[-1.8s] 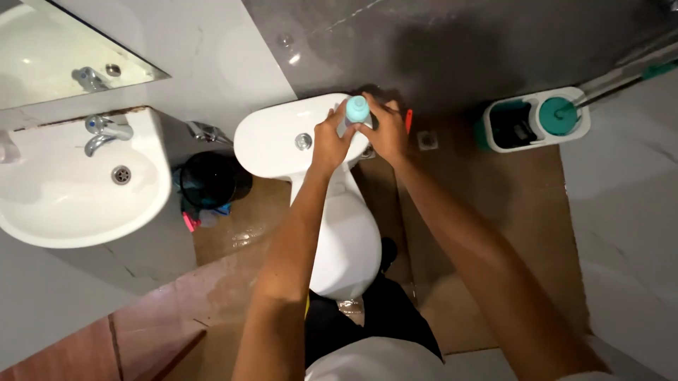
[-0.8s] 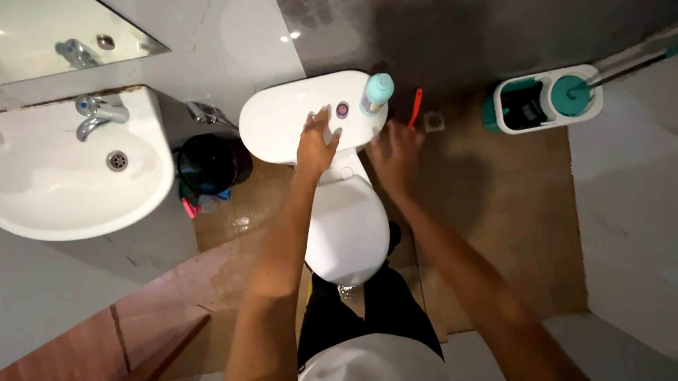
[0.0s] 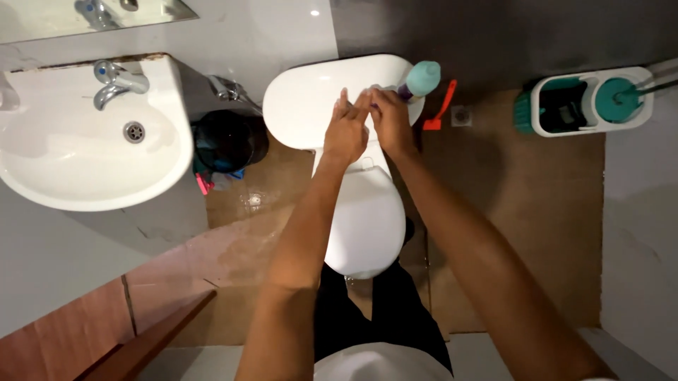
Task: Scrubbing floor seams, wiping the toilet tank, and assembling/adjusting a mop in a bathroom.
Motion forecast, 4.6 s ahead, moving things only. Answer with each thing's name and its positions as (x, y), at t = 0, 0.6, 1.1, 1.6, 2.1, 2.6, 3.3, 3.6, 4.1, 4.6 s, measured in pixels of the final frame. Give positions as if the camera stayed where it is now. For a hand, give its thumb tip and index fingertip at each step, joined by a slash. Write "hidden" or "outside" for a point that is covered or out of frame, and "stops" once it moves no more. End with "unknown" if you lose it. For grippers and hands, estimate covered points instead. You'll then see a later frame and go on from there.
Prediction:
light teal cleaner bottle: (418, 81) (418, 81) (420, 83) (411, 83) (412, 85) (412, 85) (413, 85) (408, 87) (410, 86) (407, 91)
purple bottle cap: (374, 105) (400, 128) (447, 74) (429, 73) (430, 71) (429, 78) (427, 76) (429, 72) (426, 80) (426, 74)
left hand: (361, 128)/(367, 93) (386, 145)/(394, 110) (436, 94)/(417, 41) (428, 88)/(422, 59) (432, 90)/(424, 62) (432, 93)/(421, 61) (433, 90)/(421, 60) (427, 90)/(423, 66) stops
right hand: (374, 107)/(371, 88) (396, 137)/(405, 117) (443, 85)/(457, 57) (433, 84)/(434, 58) (421, 86)/(439, 71) (434, 87)/(427, 62) (435, 82)/(422, 60) (413, 80)/(443, 79) (441, 86)/(419, 68) (408, 81)/(440, 78)

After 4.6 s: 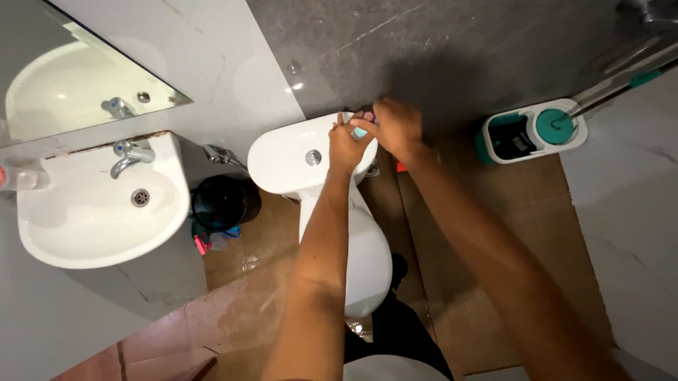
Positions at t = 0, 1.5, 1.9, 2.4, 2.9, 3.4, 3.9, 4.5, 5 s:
light teal cleaner bottle: (359, 132) (334, 124) (308, 112) (313, 118) (308, 108) stops
purple bottle cap: (368, 116) (338, 110) (303, 96) (302, 92) stops
left hand: (375, 130)/(367, 114) (344, 121)/(334, 101) (318, 108)/(303, 91) (315, 123)/(296, 90) (312, 131)/(295, 89) (341, 148)/(320, 102) (392, 191)/(394, 138) (496, 269)/(520, 220) (575, 309)/(615, 266)
right hand: (354, 124)/(380, 119) (333, 115)/(338, 99) (316, 107)/(302, 89) (320, 123)/(301, 88) (331, 131)/(323, 91) (366, 155)/(383, 110) (463, 229)/(514, 194) (575, 309)/(647, 290) (664, 377)/outside

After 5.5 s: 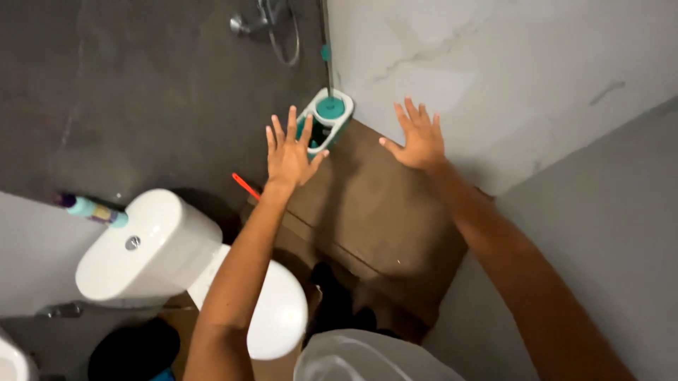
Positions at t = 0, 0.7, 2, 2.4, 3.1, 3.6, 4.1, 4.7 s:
teal spin mop with metal handle: (326, 55) (326, 55) (326, 55) (326, 55) outside outside outside outside
left hand: (325, 153)/(308, 113) (289, 89)/(271, 52) outside outside outside outside outside outside
right hand: (382, 143)/(398, 103) (344, 78)/(359, 41) outside outside outside outside outside outside

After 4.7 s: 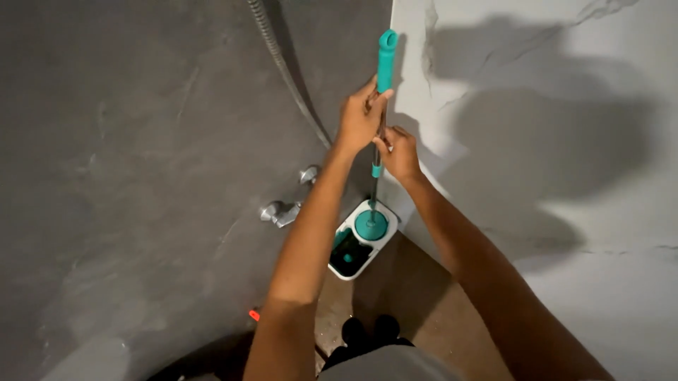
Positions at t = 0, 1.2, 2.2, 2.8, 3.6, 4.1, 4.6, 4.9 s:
teal spin mop with metal handle: (378, 155) (377, 139) (374, 144) stops
left hand: (388, 94)/(384, 72) (392, 79)/(386, 64) (382, 118)/(362, 96) (371, 169)/(354, 143) (388, 229)/(370, 211) (379, 226)/(368, 213) (376, 200)/(366, 188) (369, 189)/(365, 176)
right hand: (374, 140)/(381, 137) (393, 113)/(390, 93) (392, 132)/(393, 94) (401, 173)/(402, 139) (421, 217)/(416, 188) (397, 215)/(396, 192) (379, 201)/(384, 181) (376, 195)/(379, 177)

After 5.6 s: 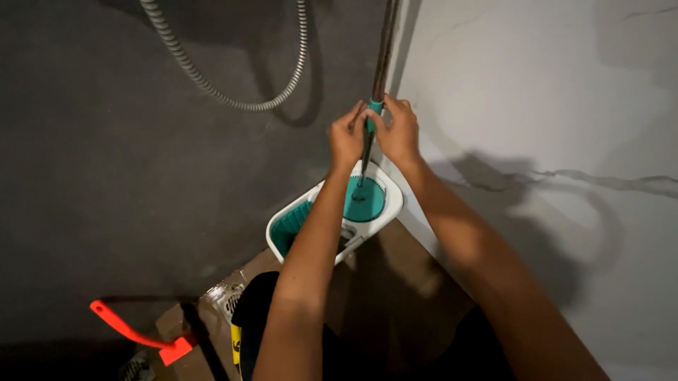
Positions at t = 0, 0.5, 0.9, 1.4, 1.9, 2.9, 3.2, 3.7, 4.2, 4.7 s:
teal spin mop with metal handle: (382, 69) (387, 74) (385, 74) (386, 74) (387, 79) (388, 83) (394, 86) (399, 83) (390, 78) (395, 61)
left hand: (363, 115)/(362, 102) (372, 109)/(372, 102) (369, 108)/(371, 103) (366, 112)/(365, 99) (359, 123)/(372, 110) (364, 129)/(373, 119) (368, 131)/(374, 122) (378, 148)/(378, 121) (404, 58)/(392, 30) (397, 64)/(390, 44)
right hand: (370, 112)/(377, 96) (373, 107)/(380, 97) (373, 107)/(379, 99) (373, 107)/(380, 99) (376, 114)/(381, 98) (380, 98)/(381, 89) (385, 96)/(387, 95) (390, 94)/(393, 96) (385, 102)/(382, 93) (396, 18)/outside

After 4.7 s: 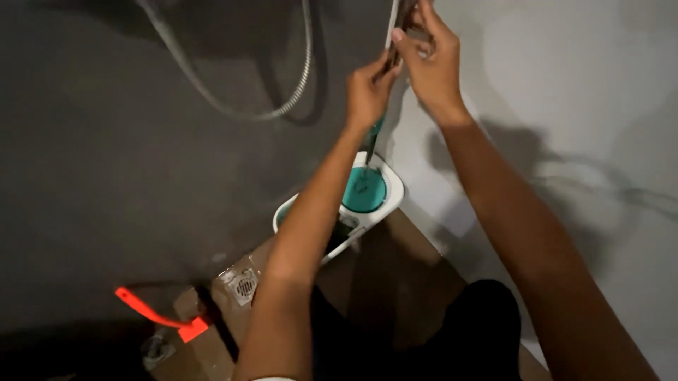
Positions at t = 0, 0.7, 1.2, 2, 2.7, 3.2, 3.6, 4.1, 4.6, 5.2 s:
teal spin mop with metal handle: (396, 58) outside outside outside outside outside outside outside outside outside
left hand: (397, 68)/(391, 49) outside outside outside outside unknown
right hand: (396, 34)/outside (404, 55)/(400, 47) outside outside outside outside unknown

